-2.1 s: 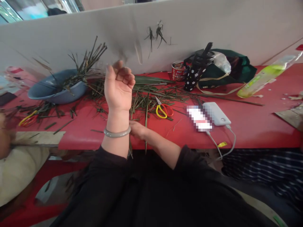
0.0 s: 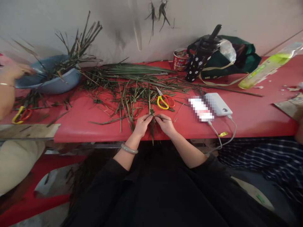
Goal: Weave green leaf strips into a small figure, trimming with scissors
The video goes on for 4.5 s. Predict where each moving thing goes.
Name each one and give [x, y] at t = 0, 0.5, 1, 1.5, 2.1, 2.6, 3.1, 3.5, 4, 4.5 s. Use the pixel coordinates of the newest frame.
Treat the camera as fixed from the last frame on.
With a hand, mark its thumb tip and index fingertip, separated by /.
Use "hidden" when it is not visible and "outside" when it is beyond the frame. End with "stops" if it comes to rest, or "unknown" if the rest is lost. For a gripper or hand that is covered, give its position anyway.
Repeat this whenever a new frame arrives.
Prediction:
woven green leaf figure: [151, 113] [151, 115] [152, 115] [151, 114] [154, 117] [153, 116] [154, 118] stops
left hand: [152, 117]/[155, 116] [153, 118]/[153, 118] [153, 117]/[154, 117] [152, 118]/[151, 117] [157, 121]/[156, 120] [156, 119]/[156, 118] [156, 121]/[157, 121] [155, 121]/[156, 119] [157, 125]/[155, 120] [156, 124]/[156, 121]
right hand: [155, 118]/[154, 120] [155, 119]/[154, 121] [156, 118]/[155, 120] [167, 114]/[170, 107] [160, 117]/[159, 114] [159, 116]/[157, 116] stops

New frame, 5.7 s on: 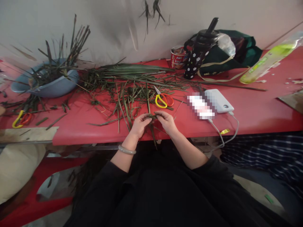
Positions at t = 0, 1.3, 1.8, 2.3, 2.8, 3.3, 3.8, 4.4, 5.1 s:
right hand: [157, 116]/[155, 113] [154, 118]/[153, 120] [155, 117]/[153, 119] [158, 116]/[154, 112] [156, 118]/[154, 116] [155, 118]/[155, 118] [157, 116]/[156, 118] [151, 121]/[151, 121] [156, 117]/[155, 112]

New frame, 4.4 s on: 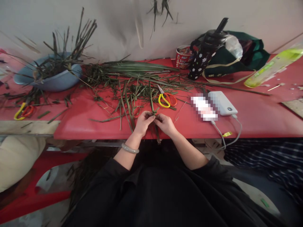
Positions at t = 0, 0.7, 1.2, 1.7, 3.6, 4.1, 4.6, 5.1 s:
yellow and red scissors: [165, 98] [165, 98] [165, 98] [165, 98] [165, 98] [164, 99] [178, 128] [175, 129]
right hand: [154, 120]/[154, 120] [159, 116]/[158, 111] [158, 116]/[157, 116] [158, 116]/[158, 116] [204, 102]/[189, 100] [164, 102]/[168, 97] [172, 134]/[171, 123] [171, 134]/[173, 122]

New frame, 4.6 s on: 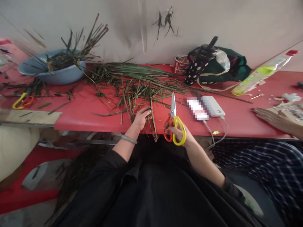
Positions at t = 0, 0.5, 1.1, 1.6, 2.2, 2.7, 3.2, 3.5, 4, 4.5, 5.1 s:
yellow and red scissors: [174, 122] [172, 125] [167, 123] [170, 125] [169, 130] [171, 131] [171, 131] [171, 131] [169, 114] [165, 107] [168, 107]
left hand: [151, 111]/[151, 108] [150, 112]/[151, 110] [151, 113]/[153, 111] [150, 112]/[151, 110] [151, 113]/[152, 111] [151, 113]/[152, 111] [151, 114]/[152, 113] [152, 115]/[153, 115] [153, 115]/[153, 112] stops
right hand: [169, 127]/[168, 119] [168, 128]/[170, 118] [166, 127]/[166, 118] [166, 130]/[166, 122] [165, 133]/[164, 127] [166, 134]/[165, 128] [167, 132]/[165, 131] [168, 132]/[167, 133] [167, 116]/[170, 108] [163, 109]/[167, 106] [156, 110]/[155, 112]

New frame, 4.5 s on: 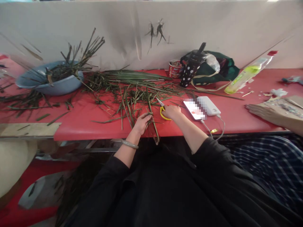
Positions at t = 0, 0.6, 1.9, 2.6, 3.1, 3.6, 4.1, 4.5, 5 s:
right hand: [162, 112]/[166, 109] [155, 114]/[155, 116] [153, 120]/[151, 120] [153, 121]/[153, 123] [154, 120]/[156, 124] [152, 122]/[154, 125] [152, 122]/[153, 125] [153, 120]/[152, 122] [153, 121]/[153, 124]

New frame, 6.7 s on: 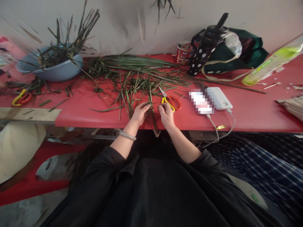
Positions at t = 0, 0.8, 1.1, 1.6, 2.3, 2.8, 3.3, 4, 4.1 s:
woven green leaf figure: [151, 105] [152, 107] [152, 108] [152, 107] [152, 105] [152, 102] [146, 106] [139, 105] [139, 105]
left hand: [150, 106]/[150, 103] [155, 110]/[155, 108] [155, 110]/[155, 107] [155, 110]/[155, 107] [151, 106]/[150, 104] [152, 107]/[152, 105] [145, 103]/[145, 104] [135, 100]/[139, 103] [134, 100]/[139, 103]
right hand: [160, 106]/[159, 107] [158, 107]/[156, 108] [158, 107]/[157, 109] [159, 107]/[157, 108] [151, 112]/[150, 112] [154, 110]/[154, 111] [152, 112]/[150, 111] [151, 110]/[151, 115] [151, 110]/[151, 115]

